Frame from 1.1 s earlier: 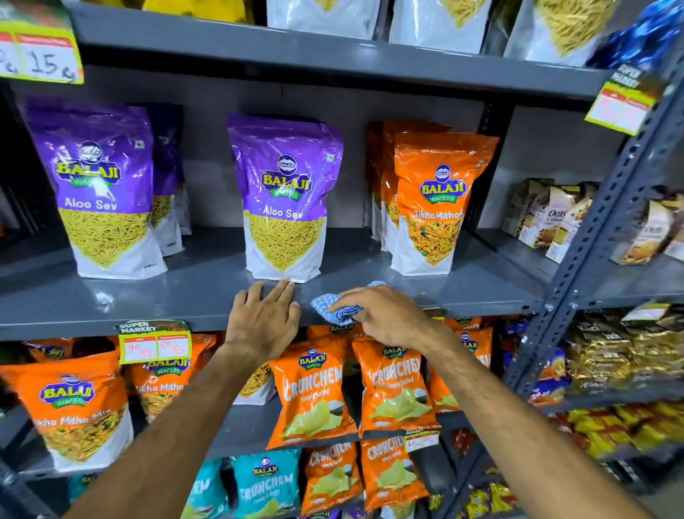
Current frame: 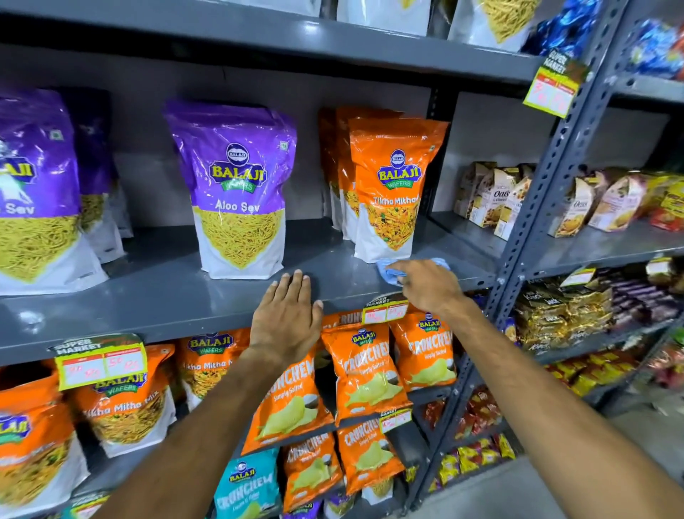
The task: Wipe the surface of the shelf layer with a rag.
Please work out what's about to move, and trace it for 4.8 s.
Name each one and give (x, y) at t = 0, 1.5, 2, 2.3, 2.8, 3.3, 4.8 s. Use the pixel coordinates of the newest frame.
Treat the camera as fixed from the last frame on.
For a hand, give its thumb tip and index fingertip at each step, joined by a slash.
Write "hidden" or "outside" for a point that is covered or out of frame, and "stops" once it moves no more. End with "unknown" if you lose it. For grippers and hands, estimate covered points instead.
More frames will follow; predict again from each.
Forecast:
blue checkered rag: (404, 269) hidden (461, 276) (453, 237) (435, 207) (413, 217) (386, 345)
left hand: (318, 299)/(305, 273) (417, 283)/(398, 259) (418, 284)/(399, 259) (419, 284)/(400, 261) (424, 282)/(404, 259) (418, 282)/(399, 259) (316, 374)/(300, 337)
right hand: (405, 281)/(389, 265) (398, 216)/(394, 216) (474, 292)/(448, 271) (463, 248)/(442, 238) (441, 215)/(438, 208) (412, 213)/(414, 213) (403, 364)/(374, 340)

